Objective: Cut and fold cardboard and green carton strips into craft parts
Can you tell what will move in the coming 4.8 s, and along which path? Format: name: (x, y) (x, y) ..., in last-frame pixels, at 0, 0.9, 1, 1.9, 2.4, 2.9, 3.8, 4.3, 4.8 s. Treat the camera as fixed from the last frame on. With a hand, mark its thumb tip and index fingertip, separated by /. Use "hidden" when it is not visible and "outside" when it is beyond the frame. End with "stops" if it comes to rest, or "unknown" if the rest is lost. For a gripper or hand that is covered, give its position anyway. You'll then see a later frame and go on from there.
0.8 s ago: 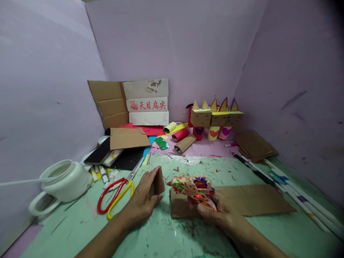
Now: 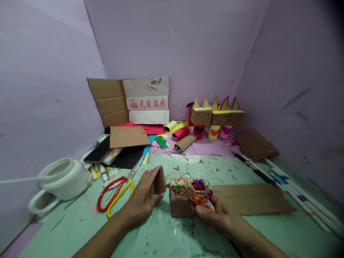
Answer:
floral patterned glue gun: (192, 191) (193, 187) (193, 187) (194, 185) (195, 184) (195, 182) (276, 160) (277, 165) (279, 169)
short brown cardboard piece: (157, 182) (159, 184) (159, 184) (161, 187) stops
left hand: (158, 195)/(160, 167) (158, 196)/(162, 169) (157, 196)/(162, 170) stops
right hand: (194, 206)/(186, 199) (194, 202)/(185, 194) (194, 201)/(184, 192) (194, 197)/(184, 186) (194, 196)/(187, 190) (194, 194)/(185, 186) (273, 170)/(274, 174) unknown

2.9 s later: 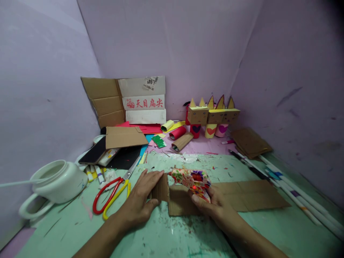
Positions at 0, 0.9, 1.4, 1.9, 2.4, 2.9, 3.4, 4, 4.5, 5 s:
floral patterned glue gun: (193, 181) (270, 157) (271, 162) (272, 166) (274, 171) stops
short brown cardboard piece: (159, 188) (158, 187) (158, 186) (158, 187) (152, 202) (155, 203) (155, 203) (157, 194) (161, 186) (162, 190)
long brown cardboard strip: (230, 196) (230, 196) (230, 196) (230, 196) (222, 193) (216, 187) (215, 187) (212, 183) (215, 177) (210, 175)
left hand: (155, 198)/(163, 173) (154, 194)/(161, 172) (155, 195)/(160, 172) (153, 198)/(161, 171) (145, 216)/(159, 187) (145, 218)/(160, 191) (152, 217)/(163, 193) (160, 200)/(166, 187) (161, 193)/(168, 179) (163, 194)/(166, 183)
right hand: (190, 194)/(183, 186) (267, 167)/(268, 171) unknown

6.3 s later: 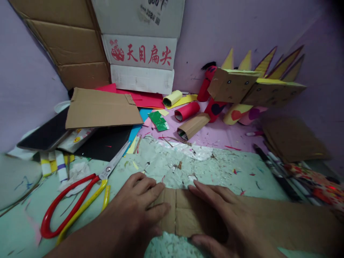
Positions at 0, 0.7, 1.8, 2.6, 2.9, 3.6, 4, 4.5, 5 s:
short brown cardboard piece: (157, 211) (156, 209) (155, 206) (153, 205) (148, 203) (146, 199) (156, 208) (152, 212) (151, 208)
long brown cardboard strip: (258, 220) (263, 224) (255, 214) (264, 217) (260, 210) (263, 219) (277, 223) (287, 235) (285, 236)
left hand: (157, 221)/(170, 211) (163, 224)/(173, 214) (169, 215)/(175, 210) (171, 212)/(175, 209) (158, 219)/(178, 207) (145, 219)/(166, 209) (157, 228)/(182, 215) (164, 231)/(181, 221) (157, 214)/(178, 209)
right hand: (197, 232)/(195, 185) (196, 232)/(193, 187) (190, 217)/(180, 208) (194, 221)/(180, 210) (190, 210)/(180, 206) (183, 214)/(180, 221) (193, 227)/(180, 217) (199, 227)/(185, 228) (194, 225)/(183, 226)

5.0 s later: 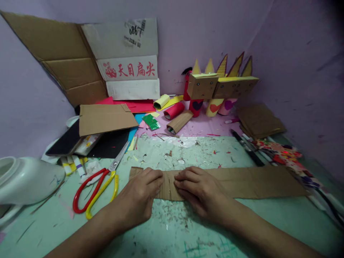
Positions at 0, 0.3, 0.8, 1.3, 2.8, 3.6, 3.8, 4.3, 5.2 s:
long brown cardboard strip: (236, 183) (235, 182) (233, 182) (234, 181) (236, 182) (233, 183) (233, 184) (231, 184) (231, 190)
left hand: (155, 187)/(169, 182) (153, 188)/(167, 183) (157, 194)/(168, 183) (159, 195)/(170, 184) (159, 188)/(165, 181) (159, 190)/(164, 183) (156, 198)/(168, 180) (156, 193)/(167, 179) (156, 189)/(166, 176)
right hand: (180, 189)/(174, 193) (182, 190)/(172, 190) (181, 188)/(174, 189) (179, 188)/(175, 193) (179, 187)/(175, 190) (179, 196)/(174, 193) (181, 202)/(172, 193) (177, 194)/(173, 188) (177, 207)/(173, 180)

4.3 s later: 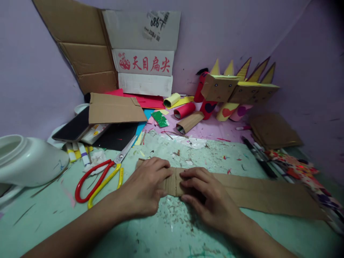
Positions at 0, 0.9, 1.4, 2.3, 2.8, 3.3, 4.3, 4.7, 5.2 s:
short brown cardboard piece: (156, 179) (157, 186) (146, 211) (146, 211) (146, 211) (158, 195) (155, 190) (156, 196) (160, 194)
long brown cardboard strip: (247, 192) (249, 199) (255, 200) (260, 205) (255, 206) (257, 210) (249, 192) (253, 196) (254, 198)
small green carton strip with brown back: (160, 119) (160, 119) (162, 134) (168, 174) (174, 180) (177, 175) (170, 172) (171, 172) (173, 173)
right hand: (184, 195)/(182, 189) (184, 209)/(182, 180) (186, 208)/(183, 181) (185, 238)/(182, 201) (183, 235)/(180, 198) (184, 219)/(183, 190) (189, 213)/(181, 182) (192, 217)/(184, 188) (193, 216)/(184, 187)

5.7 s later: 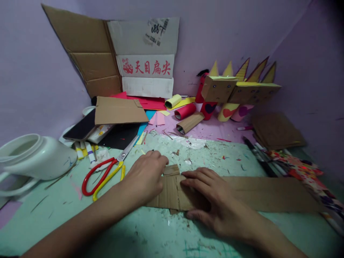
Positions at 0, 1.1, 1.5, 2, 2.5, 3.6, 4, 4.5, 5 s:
long brown cardboard strip: (248, 194) (245, 189) (238, 186) (243, 187) (255, 197) (259, 203) (257, 198) stops
left hand: (161, 170)/(166, 170) (166, 202)/(176, 186) (164, 204)/(175, 187) (163, 197)/(175, 186) (161, 206)/(175, 192) (163, 209)/(169, 204) (171, 194)/(170, 199) (168, 179)/(169, 183) (170, 180)/(170, 181)
right hand: (187, 214)/(181, 186) (187, 212)/(181, 190) (186, 210)/(180, 187) (185, 209)/(181, 190) (187, 197)/(180, 193) (185, 195)/(182, 199) (185, 189)/(182, 192) (184, 182)/(181, 185) (183, 181)/(182, 183)

